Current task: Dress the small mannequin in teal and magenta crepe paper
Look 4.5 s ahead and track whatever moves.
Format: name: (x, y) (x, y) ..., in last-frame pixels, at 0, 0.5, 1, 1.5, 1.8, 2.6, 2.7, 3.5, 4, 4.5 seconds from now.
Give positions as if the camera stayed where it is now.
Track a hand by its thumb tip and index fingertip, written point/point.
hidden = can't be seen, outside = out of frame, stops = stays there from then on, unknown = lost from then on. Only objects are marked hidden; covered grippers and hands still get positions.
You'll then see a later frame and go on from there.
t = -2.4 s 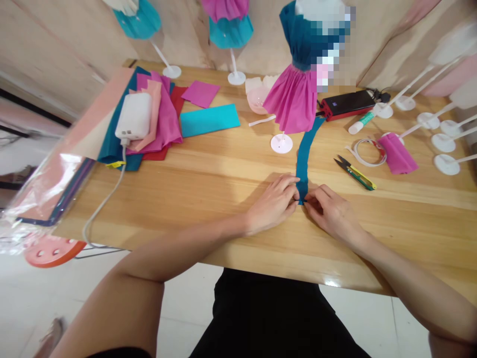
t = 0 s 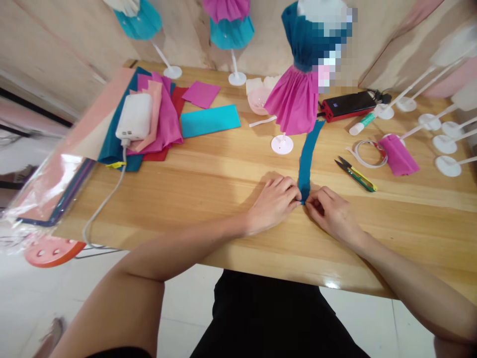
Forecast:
left hand: (300, 203)/(299, 200) (300, 202)/(297, 204) (301, 201)/(300, 201) (304, 204)/(304, 202) (303, 202)/(303, 201) (307, 201)/(309, 200) (308, 201)/(310, 201) (310, 206)/(312, 200) (311, 204)/(309, 202) (312, 203)/(309, 203)
right hand: (309, 205)/(309, 203) (309, 206)/(308, 203) (307, 207)/(307, 200) (310, 206)/(308, 202) (309, 208)/(307, 199) (315, 206)/(312, 194) (316, 206)/(313, 194) (316, 205)/(317, 203) stops

